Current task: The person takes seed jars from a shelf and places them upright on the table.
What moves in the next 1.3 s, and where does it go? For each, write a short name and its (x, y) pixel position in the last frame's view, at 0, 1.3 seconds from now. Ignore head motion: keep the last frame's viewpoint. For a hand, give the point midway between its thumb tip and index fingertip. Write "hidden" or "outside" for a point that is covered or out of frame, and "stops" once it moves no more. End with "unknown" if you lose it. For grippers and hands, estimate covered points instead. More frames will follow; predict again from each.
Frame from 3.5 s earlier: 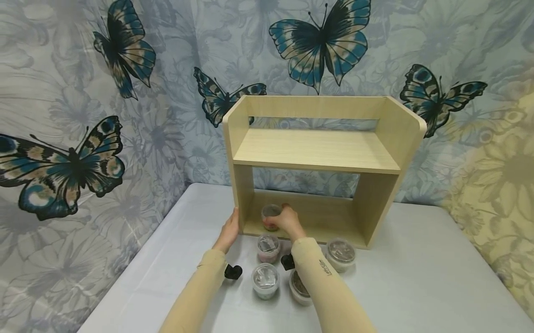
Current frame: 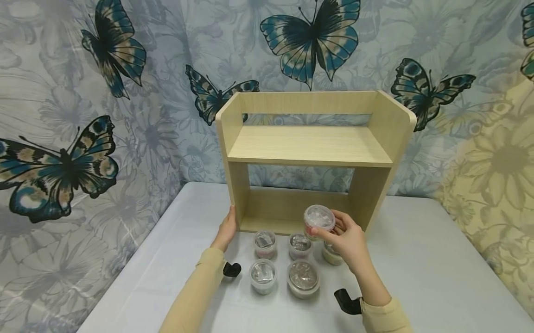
small clear plastic seed jar: (319, 222) (344, 273)
right hand: (329, 220) (354, 269)

